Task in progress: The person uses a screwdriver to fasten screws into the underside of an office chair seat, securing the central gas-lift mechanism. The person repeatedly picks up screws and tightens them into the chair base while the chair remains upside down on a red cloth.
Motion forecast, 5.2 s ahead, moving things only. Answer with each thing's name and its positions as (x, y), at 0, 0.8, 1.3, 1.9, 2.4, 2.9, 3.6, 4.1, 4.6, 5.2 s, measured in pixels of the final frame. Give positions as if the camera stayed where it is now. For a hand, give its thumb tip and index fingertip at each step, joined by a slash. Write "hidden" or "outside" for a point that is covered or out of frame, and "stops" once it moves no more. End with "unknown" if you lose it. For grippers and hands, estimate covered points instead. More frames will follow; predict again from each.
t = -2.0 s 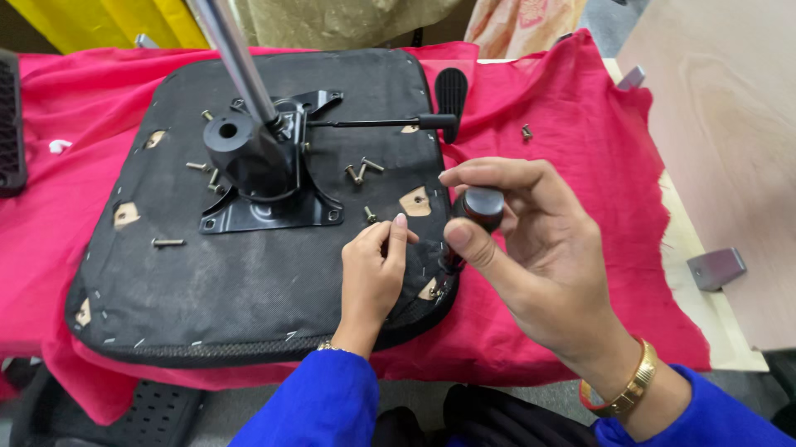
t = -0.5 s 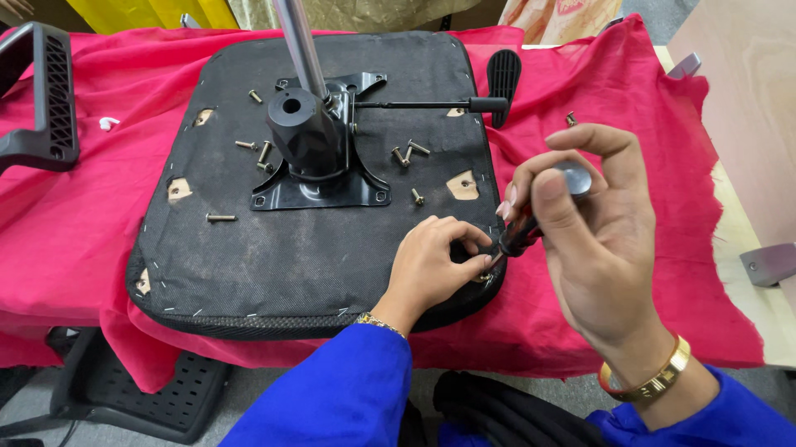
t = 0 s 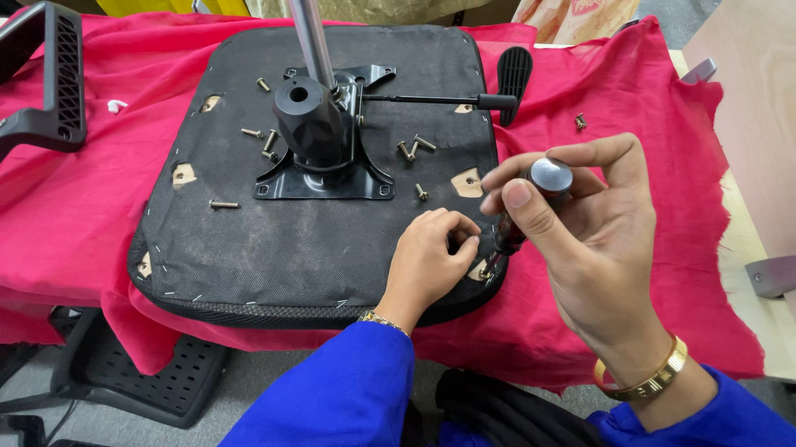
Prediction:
black and red screwdriver: (522, 211) (527, 201) (525, 200) (543, 185) (536, 179) (513, 171) (530, 176) (524, 192) (516, 202) (513, 207)
silver screw: (484, 273) (443, 254) (462, 261) hidden hidden hidden hidden hidden hidden hidden
left hand: (474, 239)/(471, 237) (467, 238)/(465, 235) (480, 231)/(476, 231) (559, 176)/(538, 157) (554, 161)/(519, 139) (560, 172)/(527, 147) (540, 193)/(534, 168) (547, 225)/(537, 185) (538, 236)/(530, 195) (531, 238)/(513, 215)
right hand: (520, 185)/(553, 152) (582, 158)/(555, 125) (531, 176)/(557, 149) (530, 182)/(565, 157) (561, 198)/(538, 116) (509, 208)/(542, 139) (553, 172)/(546, 135) (550, 185)/(548, 148) (543, 187)/(536, 149) (512, 188)/(532, 143)

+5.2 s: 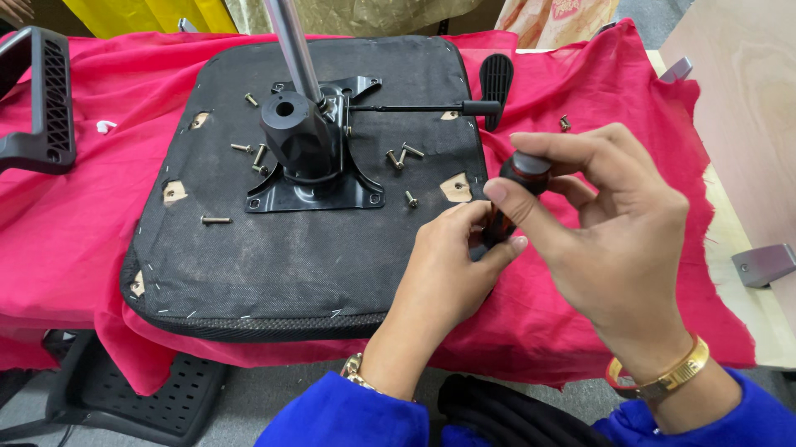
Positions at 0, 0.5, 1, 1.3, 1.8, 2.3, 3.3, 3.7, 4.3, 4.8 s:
black and red screwdriver: (507, 209) (495, 201) (493, 194) (512, 178) (482, 198) (485, 186) (523, 187) (541, 188) (505, 192) (498, 194)
left hand: (526, 239)/(507, 218) (514, 256)/(497, 228) (494, 247)/(490, 226) (497, 243)/(490, 236) (491, 259)/(489, 260) (484, 256)/(484, 259) (479, 262)/(485, 264) (480, 267)/(484, 265) (465, 267)/(467, 262) (459, 263)/(458, 263)
right hand: (506, 190)/(524, 146) (499, 195)/(514, 138) (497, 212)/(504, 132) (501, 189)/(533, 118) (485, 204)/(494, 137) (469, 196)/(488, 130) (525, 205)/(518, 131) (529, 187)/(563, 136) (497, 211)/(504, 165) (499, 203)/(516, 142)

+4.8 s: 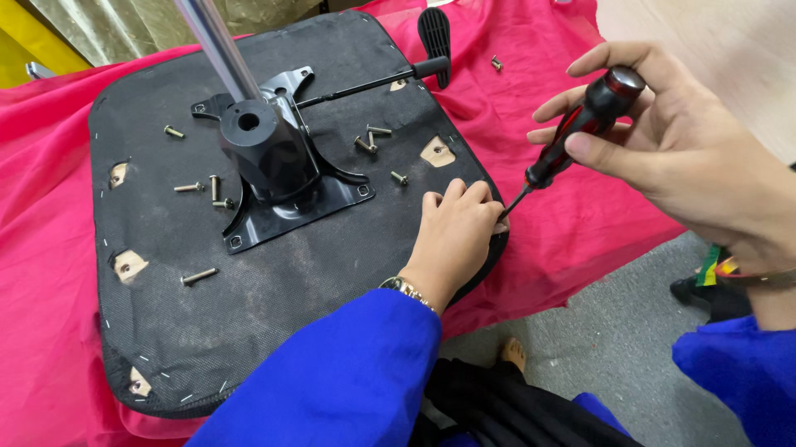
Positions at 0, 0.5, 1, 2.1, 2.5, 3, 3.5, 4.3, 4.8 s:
black and red screwdriver: (572, 137) (569, 126) (582, 107) (529, 131) (530, 129) (534, 128) (535, 128) (534, 125) (534, 133)
silver screw: (379, 130) (379, 130) (379, 130) (401, 131) (410, 131) (439, 143) (441, 150) (428, 145) hidden
left hand: (499, 224)/(496, 224) (504, 225)/(504, 217) (401, 147)/(394, 137) (427, 120)/(416, 120) (429, 116)/(428, 110) (455, 128)/(453, 117) (459, 140)/(460, 137) (462, 125)/(452, 106) (486, 139)/(475, 112)
right hand: (578, 145)/(579, 76) (548, 110)/(614, 71) (609, 87)/(624, 94) (553, 156)/(560, 140) (557, 157)/(561, 141) (558, 158)/(560, 147) (558, 155)/(560, 145) (549, 145)/(565, 123) (541, 151)/(552, 137)

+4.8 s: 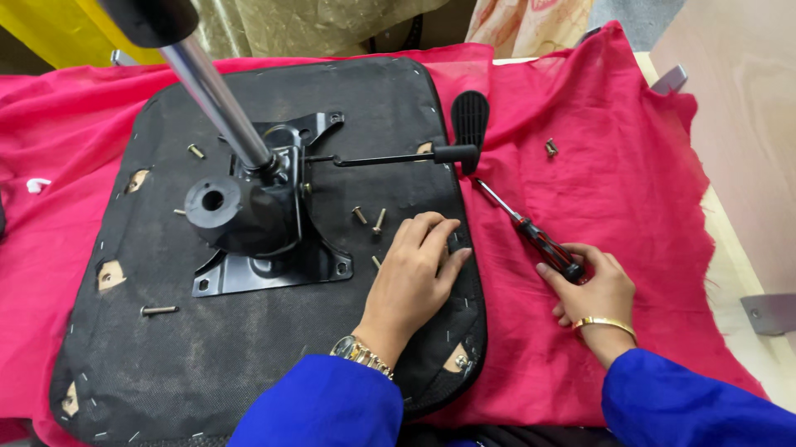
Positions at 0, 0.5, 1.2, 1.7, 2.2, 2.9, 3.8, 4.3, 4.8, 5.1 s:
black and red screwdriver: (540, 241) (536, 232) (654, 161) (511, 144) (494, 145) (444, 127) (443, 150) (473, 140) (478, 147) (461, 143)
silver screw: hidden hidden (420, 236) (426, 237) (425, 238) (421, 235) (426, 238) (440, 238) (442, 239) (427, 237)
left hand: (461, 257)/(454, 226) (432, 261)/(460, 226) (440, 242)/(427, 206) (435, 240)/(430, 228) (435, 239)/(430, 230) (432, 238)/(435, 229) (444, 240)/(440, 232) (453, 241)/(448, 225) (452, 246)/(449, 225) (441, 236)/(438, 221)
right hand: (540, 265)/(561, 250) (539, 254)/(560, 246) (703, 125)/(732, 114) (524, 108)/(615, 48) (469, 132)/(536, 83) (436, 135)/(446, 51) (428, 155)/(458, 81) (458, 148)/(476, 63) (462, 158)/(487, 79) (473, 146)/(468, 81)

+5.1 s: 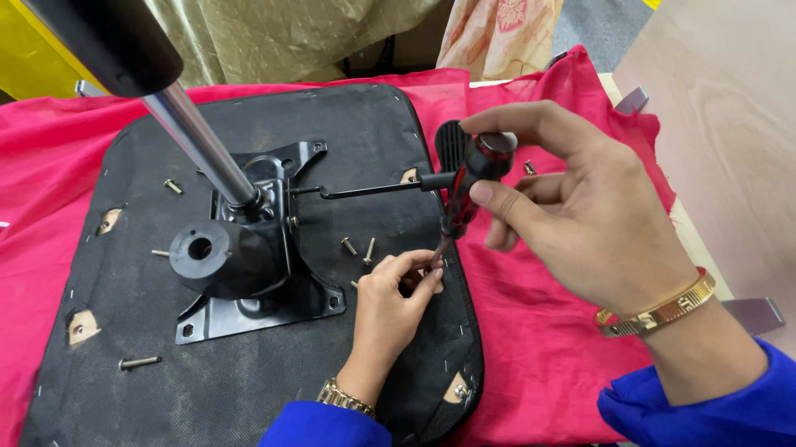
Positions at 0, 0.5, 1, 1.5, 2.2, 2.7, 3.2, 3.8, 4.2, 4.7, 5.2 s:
black and red screwdriver: (469, 194) (431, 199) (419, 193) (431, 195) (428, 201) (439, 198) (445, 190) (449, 197) (446, 204) (453, 208) (463, 206)
left hand: (439, 272)/(436, 256) (435, 276)/(432, 259) (437, 276)/(436, 264) (435, 276)/(436, 262) (433, 283)/(432, 265) (445, 252)/(422, 179) (465, 218)/(454, 163) (474, 236)/(456, 171) (478, 227)/(463, 198) (483, 241)/(411, 130) (486, 235)/(463, 188)
right hand: (481, 198)/(476, 134) (450, 213)/(432, 147) (431, 194)/(427, 130) (430, 197)/(430, 133) (439, 206)/(435, 138) (448, 202)/(443, 138) (457, 176)/(445, 140) (455, 181)/(458, 149) (471, 180)/(449, 156) (481, 192)/(452, 162) (481, 186)/(490, 148)

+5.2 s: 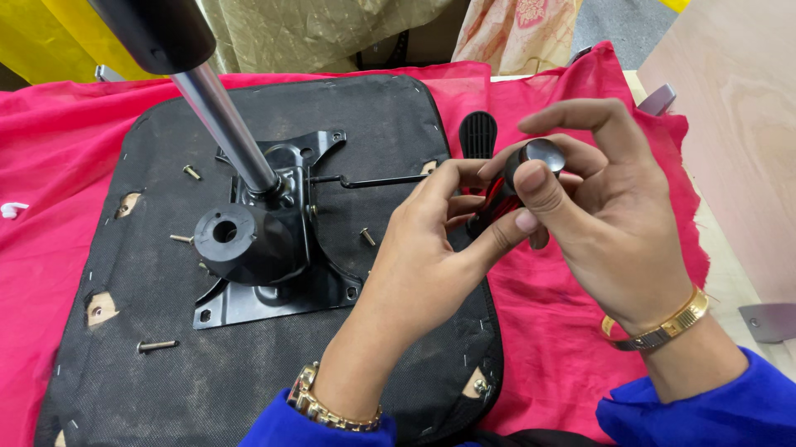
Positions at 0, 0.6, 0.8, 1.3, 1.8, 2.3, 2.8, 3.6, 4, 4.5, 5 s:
black and red screwdriver: (504, 192) (517, 181) (502, 176) (460, 185) (460, 173) (459, 184) (463, 183) (467, 184) (466, 184) (467, 190) (472, 183)
left hand: (529, 222)/(500, 175) (516, 197)/(483, 139) (503, 195)/(478, 141) (449, 155)/(456, 159) (476, 202)/(461, 145) (466, 187)/(448, 166) (473, 203)/(449, 157) (480, 205)/(448, 167) (491, 216)/(465, 165) (451, 173)/(459, 141) (460, 143)/(468, 125)
right hand: (528, 172)/(533, 133) (530, 168)/(544, 127) (541, 161)/(506, 135) (482, 149)/(462, 122) (481, 140)/(467, 112) (476, 149)/(470, 121) (469, 172)/(481, 139) (490, 161)/(479, 124) (484, 173)/(486, 137) (479, 157)/(475, 114) (460, 142)/(505, 121)

